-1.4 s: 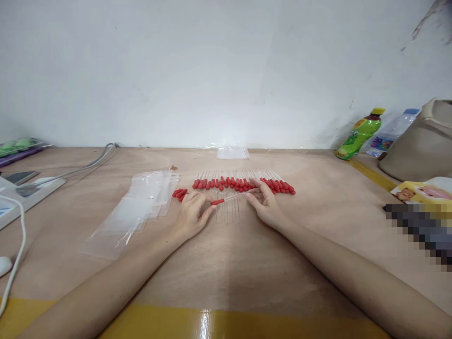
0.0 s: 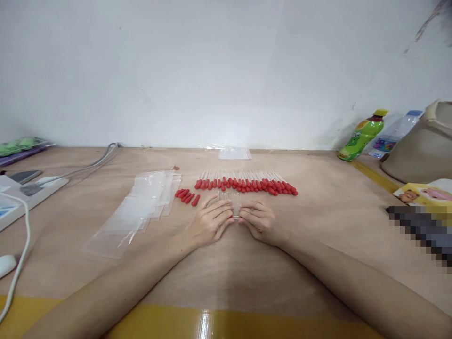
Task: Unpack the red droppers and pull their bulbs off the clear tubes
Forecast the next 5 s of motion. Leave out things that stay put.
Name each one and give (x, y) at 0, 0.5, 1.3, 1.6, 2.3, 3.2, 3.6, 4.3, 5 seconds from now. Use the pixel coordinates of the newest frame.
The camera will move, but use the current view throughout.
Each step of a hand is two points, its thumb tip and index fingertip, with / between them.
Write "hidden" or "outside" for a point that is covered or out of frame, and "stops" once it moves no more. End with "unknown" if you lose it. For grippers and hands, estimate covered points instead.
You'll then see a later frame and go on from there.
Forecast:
red dropper bulb: (232, 218) (229, 220) (188, 188) (186, 194) hidden hidden hidden hidden hidden
clear dropper tube: (237, 218) (237, 220) (252, 197) (247, 198) (242, 208) hidden hidden hidden hidden
red dropper bulb: (196, 200) (196, 200) (196, 200) (196, 200) (195, 200) (202, 196) (210, 192) (175, 184) (176, 191)
left hand: (231, 219)/(236, 217) (230, 220)/(235, 218) (188, 191)/(188, 185) (192, 195)/(190, 195) (200, 204)/(198, 198) (200, 201)/(198, 194) (205, 197)/(205, 192) (176, 184)/(178, 184) (168, 195)/(172, 188)
right hand: (242, 220)/(236, 221) (246, 222)/(236, 220) (258, 201)/(255, 200) (253, 204)/(250, 203) (243, 214)/(245, 206) (240, 220)/(240, 206) stops

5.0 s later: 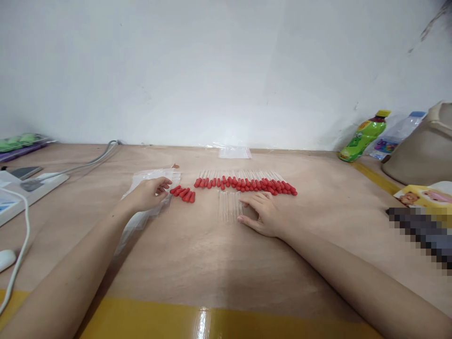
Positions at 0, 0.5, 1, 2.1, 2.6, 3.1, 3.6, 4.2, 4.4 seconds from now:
red dropper bulb: (198, 183) (198, 183) (194, 174) (231, 211) (232, 214) (230, 216) (216, 212) (173, 186) (175, 188)
clear dropper tube: (202, 173) (202, 173) (202, 167) (238, 211) (237, 215) (235, 216) (245, 208) (247, 196) (247, 197)
left hand: (167, 193)/(171, 186) (195, 185)/(193, 182) (192, 177)/(194, 176) (233, 214)/(236, 207) (233, 216)/(236, 211) (230, 218)/(232, 215) (219, 210)/(222, 209) (181, 185)/(175, 186) (182, 187)/(175, 188)
right hand: (240, 218)/(240, 203) (240, 218)/(241, 202) (241, 217)/(240, 199) (242, 213)/(239, 211) (240, 214)/(237, 215) (243, 218)/(237, 217) (253, 212)/(244, 209) (257, 201)/(254, 202) (256, 203)/(253, 203)

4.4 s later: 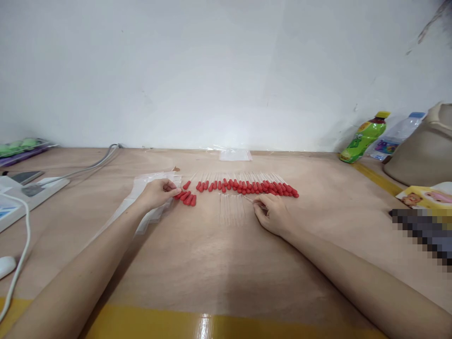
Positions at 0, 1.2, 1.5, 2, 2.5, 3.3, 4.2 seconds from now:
clear dropper tube: (249, 200) (242, 209) hidden hidden hidden hidden hidden
red dropper bulb: (186, 185) (187, 179) (203, 188) (220, 203) (229, 215) (235, 219) (234, 220)
clear dropper tube: (194, 175) (194, 171) (212, 179) (238, 201) (239, 214) (239, 219) (239, 220)
left hand: (183, 190)/(177, 191) (190, 178)/(182, 181) (211, 189)/(205, 190) (221, 207)/(217, 207) (234, 220)/(236, 208) (236, 221)/(241, 216) (233, 223)/(237, 221)
right hand: (258, 206)/(255, 206) (243, 217)/(242, 209) (246, 212)/(245, 203) (250, 207)/(254, 188) (245, 215)/(243, 215) (245, 222)/(236, 221) (249, 224)/(241, 221)

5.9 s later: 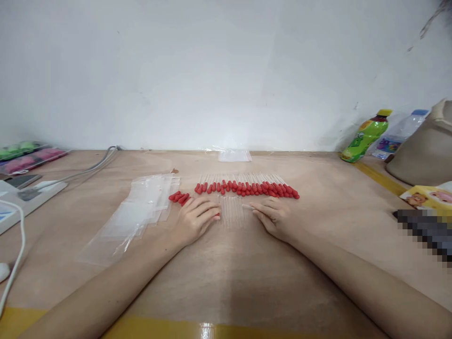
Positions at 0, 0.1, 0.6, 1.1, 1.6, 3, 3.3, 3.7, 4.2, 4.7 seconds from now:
red dropper bulb: (217, 217) (211, 198) (172, 181) (172, 188) (171, 187) hidden hidden hidden hidden hidden
red dropper bulb: hidden hidden (200, 189) (200, 189) (200, 189) (201, 187) (203, 191) (232, 212) (231, 216) (235, 216)
clear dropper tube: hidden hidden (204, 178) (204, 178) (204, 178) (205, 177) (212, 180) (246, 209) (239, 215) (240, 216)
left hand: (217, 215)/(221, 212) (208, 200)/(213, 195) (174, 184)/(171, 180) (185, 193)/(179, 193) (185, 187)/(179, 192) (200, 188)/(195, 193) (203, 193)/(200, 194) (225, 215)/(225, 213) (234, 219)/(237, 211) (235, 219)/(241, 211)
right hand: (258, 212)/(249, 206) (258, 208)/(250, 202) (251, 213)/(246, 210) (242, 220)/(242, 210) (240, 223)/(241, 211) (239, 226)/(241, 206) (244, 218)/(250, 191) (249, 213)/(245, 200) (246, 216)/(242, 214) (245, 219)/(237, 212)

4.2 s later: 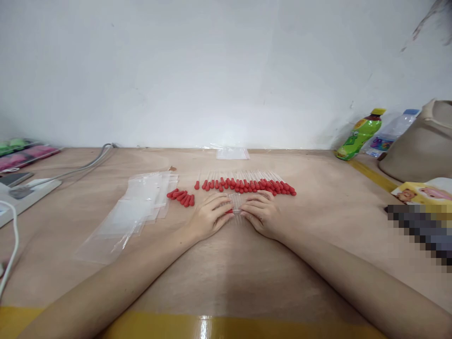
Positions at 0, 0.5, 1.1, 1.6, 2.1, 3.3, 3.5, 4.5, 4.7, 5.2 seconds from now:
red dropper bulb: (230, 213) (233, 213) (233, 217) (232, 219) (230, 221) (185, 191) (185, 193) hidden hidden hidden
clear dropper tube: (237, 212) (238, 212) (238, 216) (237, 219) (237, 221) (246, 202) (243, 206) (242, 209) hidden hidden
red dropper bulb: (197, 185) (197, 185) (197, 185) (197, 185) (197, 185) (197, 185) (197, 185) (197, 185) (197, 186) (194, 171)
clear dropper tube: (199, 175) (199, 175) (199, 175) (199, 175) (199, 175) (199, 175) (199, 175) (199, 175) (199, 174) (200, 157)
left hand: (232, 215)/(235, 208) (233, 216)/(239, 207) (233, 219)/(238, 214) (231, 220)/(236, 219) (230, 223)/(235, 220) (190, 193)/(189, 191) (189, 194)/(186, 195) (195, 184)/(189, 185) (202, 185)/(191, 188) (198, 173)/(192, 178)
right hand: (244, 212)/(240, 210) (243, 215)/(235, 208) (243, 219)/(235, 216) (245, 222)/(236, 219) (250, 223)/(238, 219) (252, 204)/(249, 206) (245, 210)/(245, 206) (241, 222)/(243, 208) (242, 224)/(243, 207) (244, 212)/(246, 198)

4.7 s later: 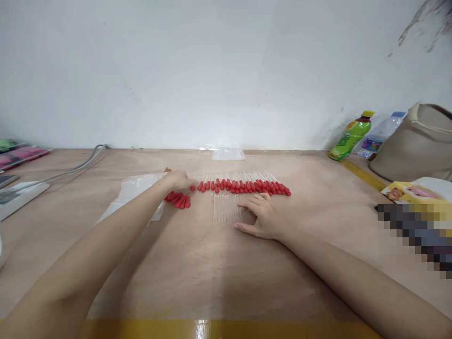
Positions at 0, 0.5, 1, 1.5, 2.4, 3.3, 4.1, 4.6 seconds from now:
red dropper bulb: (192, 187) (188, 173) (215, 207) (221, 214) (221, 212) (228, 220) (203, 188) (173, 176)
clear dropper tube: (194, 176) (195, 158) (234, 205) (233, 214) (233, 213) (233, 219) (251, 195) (241, 207)
left hand: (198, 186)/(187, 189) (193, 175)/(188, 179) (218, 208)/(213, 210) (223, 216)/(219, 214) (224, 216)/(224, 210) (231, 222)/(234, 216) (202, 193)/(205, 188) (175, 181)/(171, 175)
right hand: (237, 226)/(238, 208) (240, 213)/(241, 200) (247, 206)/(242, 193) (239, 214)/(237, 212) (240, 217)/(239, 213) (239, 222)/(233, 223) (257, 202)/(253, 196) (247, 210)/(243, 207)

